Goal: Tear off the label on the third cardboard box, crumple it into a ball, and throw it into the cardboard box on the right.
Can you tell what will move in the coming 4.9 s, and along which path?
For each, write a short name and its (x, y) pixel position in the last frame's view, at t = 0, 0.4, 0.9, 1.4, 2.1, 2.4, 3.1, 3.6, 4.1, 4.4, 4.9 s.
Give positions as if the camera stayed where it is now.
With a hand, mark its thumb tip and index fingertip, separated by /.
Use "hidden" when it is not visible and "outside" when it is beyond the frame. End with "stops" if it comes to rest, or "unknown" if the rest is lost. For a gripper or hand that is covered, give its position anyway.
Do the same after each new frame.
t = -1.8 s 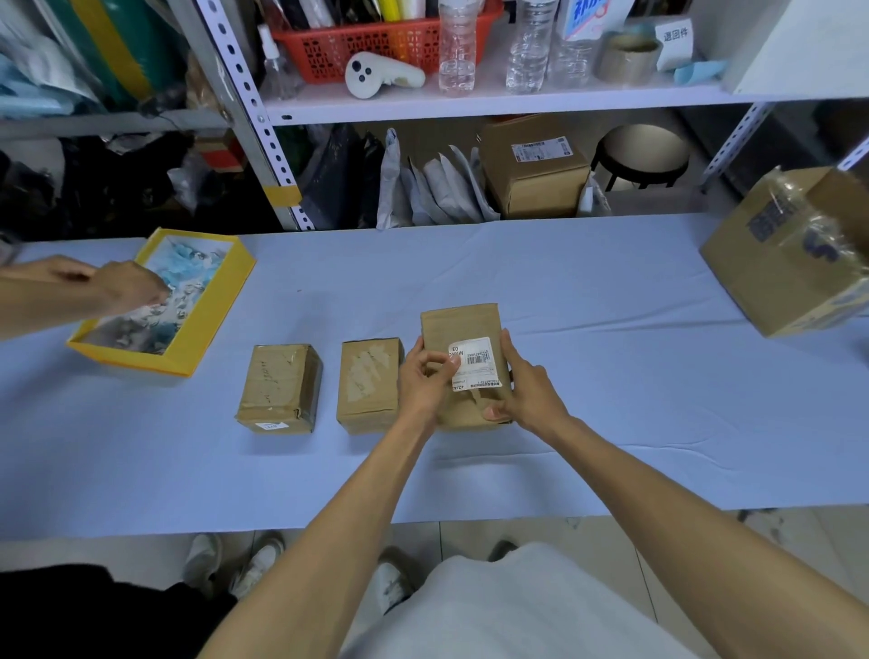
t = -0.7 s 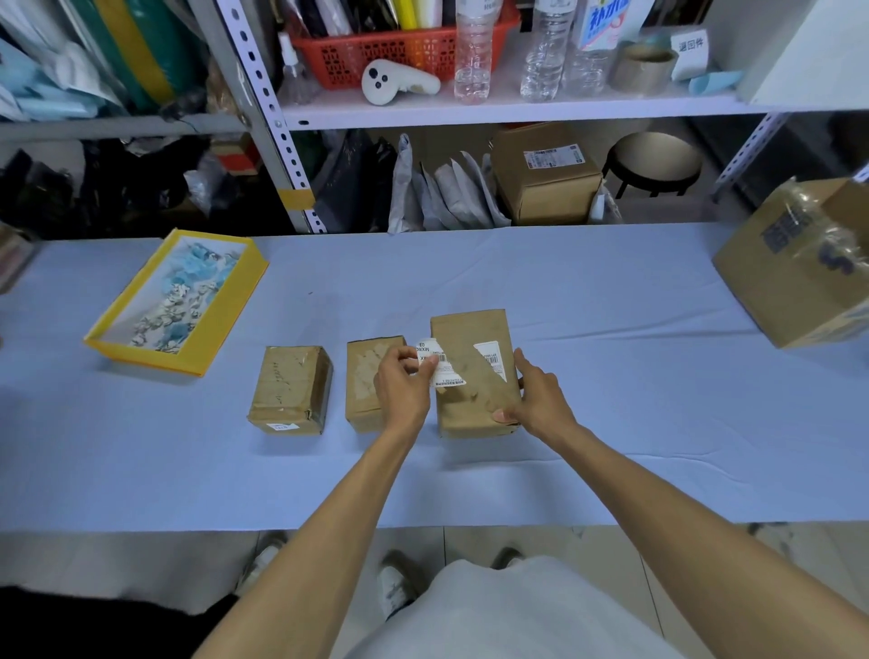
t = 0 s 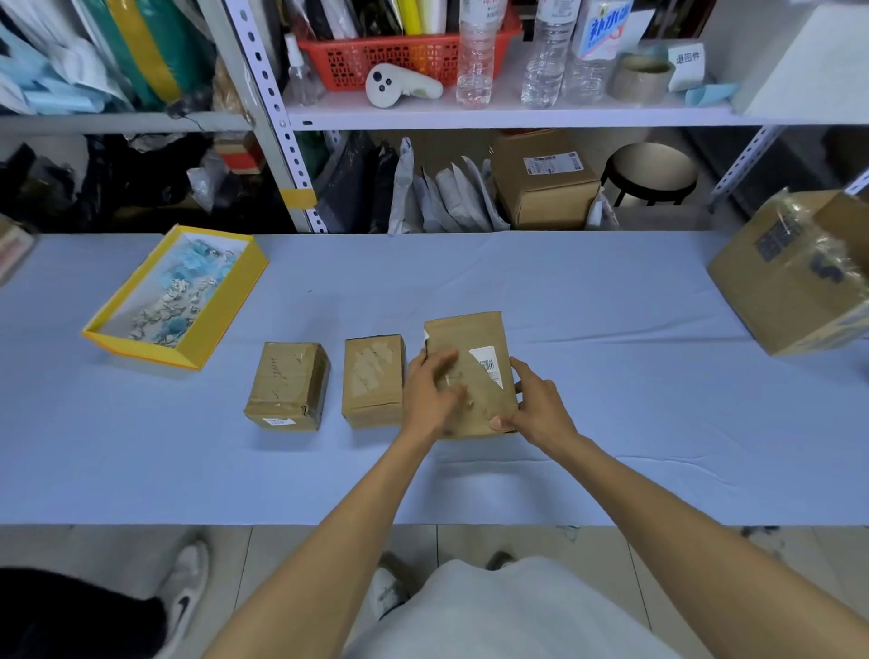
left hand: (466, 386)/(458, 351) (475, 391)/(471, 350) (477, 392)/(472, 345) (468, 397)/(477, 359) (491, 398)/(475, 351) (487, 403)/(478, 352) (481, 415)/(493, 360) (467, 415)/(473, 352) (476, 413)/(475, 353) (469, 409)/(475, 352) (456, 405)/(486, 362)

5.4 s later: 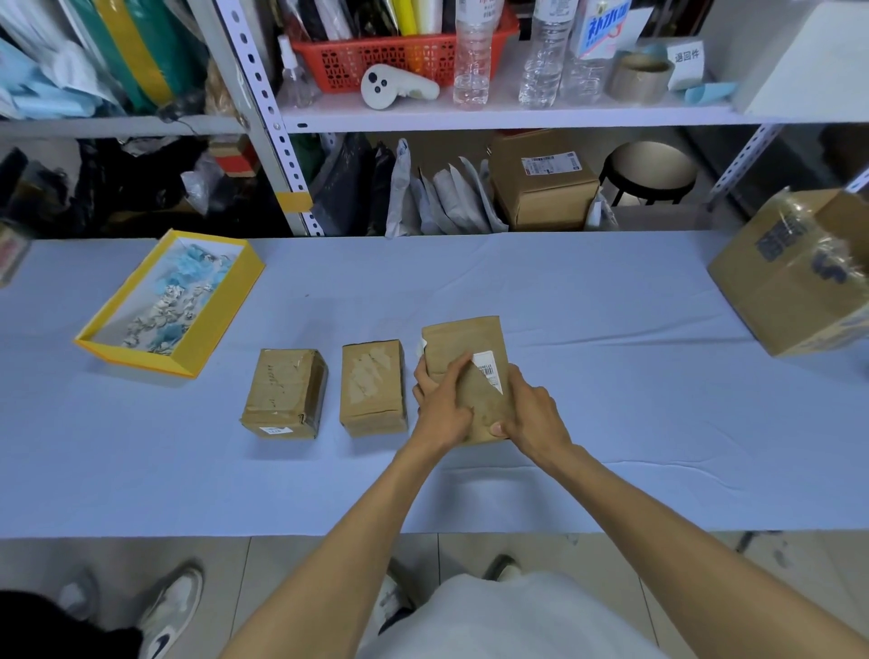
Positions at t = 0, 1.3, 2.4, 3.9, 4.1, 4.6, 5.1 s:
left hand: (458, 415)/(473, 354) (463, 398)/(486, 354) (459, 393)/(489, 352) (471, 365)/(483, 346) (474, 368)/(484, 347) (487, 362)/(484, 355) (486, 362)/(485, 356)
right hand: (495, 428)/(506, 378) (496, 425)/(506, 377) (496, 421)/(509, 376) (497, 424)/(510, 374) (496, 424)/(509, 373) (494, 426)/(511, 362) (486, 446)/(519, 357)

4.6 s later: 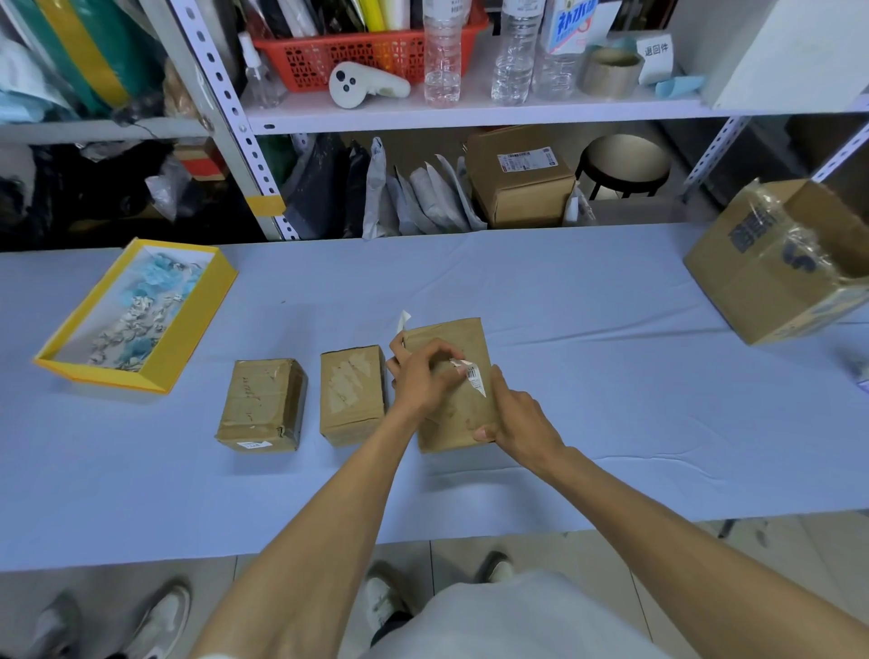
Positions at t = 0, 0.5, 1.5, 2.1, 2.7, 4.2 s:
large brown cardboard box: (449, 383) (454, 385) (458, 381) (451, 385) (445, 393) (473, 371)
white printed paper label: (472, 375) (475, 378) (463, 377) (423, 352) (396, 351) (422, 362)
left hand: (468, 366)/(464, 359) (467, 365)/(466, 359) (457, 368)/(457, 364) (411, 341)/(408, 346) (394, 357)/(383, 348) (438, 388)/(409, 361)
right hand: (478, 430)/(493, 364) (470, 451)/(500, 358) (482, 439)/(502, 359) (486, 444)/(492, 356) (488, 429)/(491, 398) (471, 394)/(507, 364)

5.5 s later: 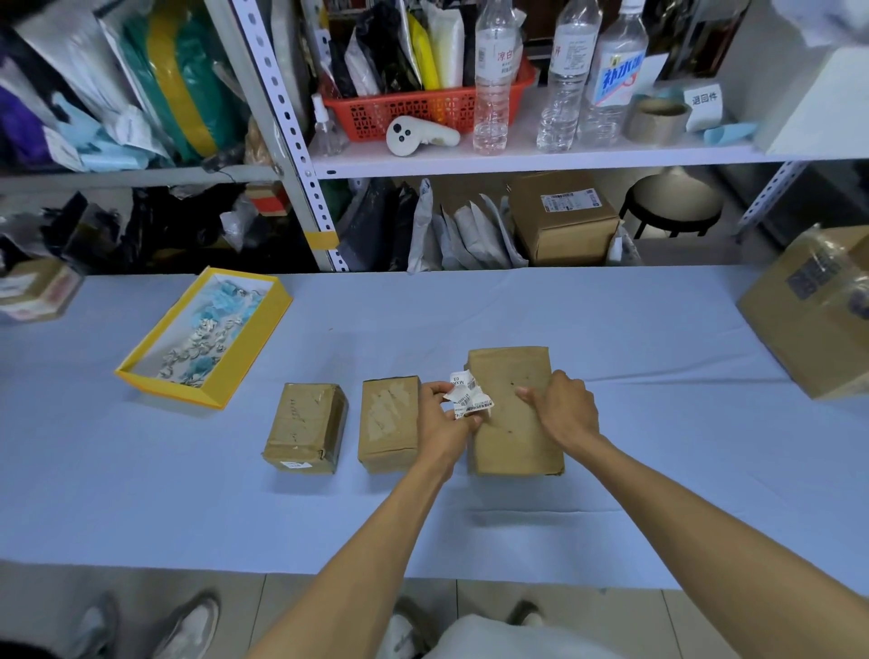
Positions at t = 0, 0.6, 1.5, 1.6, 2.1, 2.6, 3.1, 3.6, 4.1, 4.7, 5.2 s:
large brown cardboard box: (513, 410) (502, 421) (505, 427) stops
white printed paper label: (467, 394) (458, 395) (481, 369) (488, 370) (512, 366) (498, 371) (506, 349) (514, 367) (552, 376) (747, 359) (857, 351)
left hand: (479, 420)/(455, 391) (467, 419)/(447, 392) (492, 378)/(484, 358) (498, 378)/(496, 362) (500, 357)/(512, 374) (496, 369)/(502, 370) (503, 356)/(501, 346) (512, 364)/(510, 364) (552, 375)/(551, 376) (683, 353)/(708, 333) (758, 336)/(760, 326)
right hand: (518, 384)/(550, 393) (537, 403)/(548, 409) (491, 376)/(482, 368) (503, 372)/(492, 374) (528, 358)/(519, 358) (503, 369)/(498, 356) (506, 345)/(513, 341) (531, 365)/(509, 361) (559, 376)/(558, 373) (745, 364)/(738, 360) (868, 354)/(853, 353)

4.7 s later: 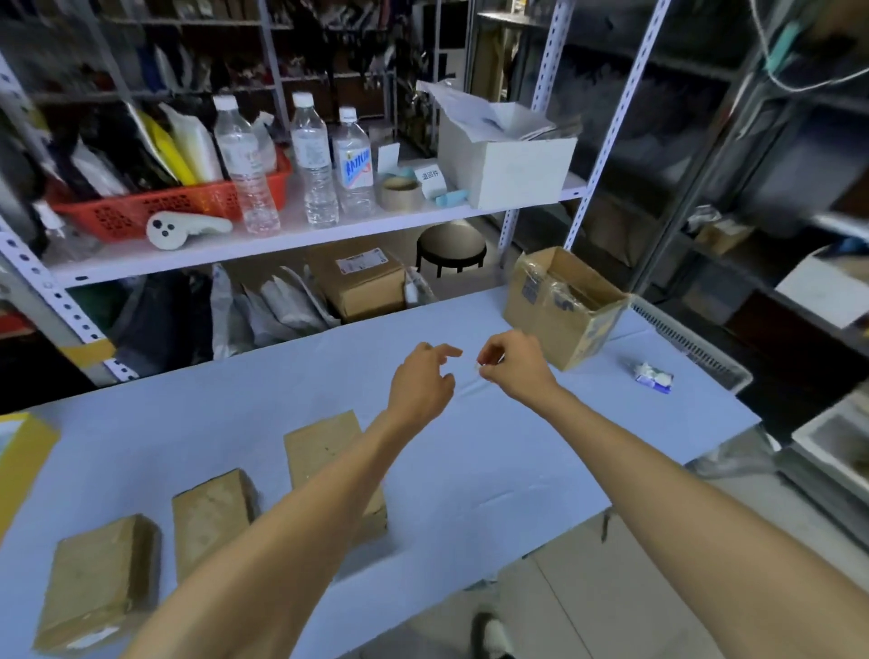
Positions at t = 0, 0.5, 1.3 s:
white printed paper label: (485, 364) (548, 338) (604, 305)
left hand: (445, 373)/(458, 352) (494, 344)/(496, 336) (536, 326)/(539, 323)
right hand: (485, 368)/(480, 367) (554, 338)/(546, 340) (605, 308)/(606, 309)

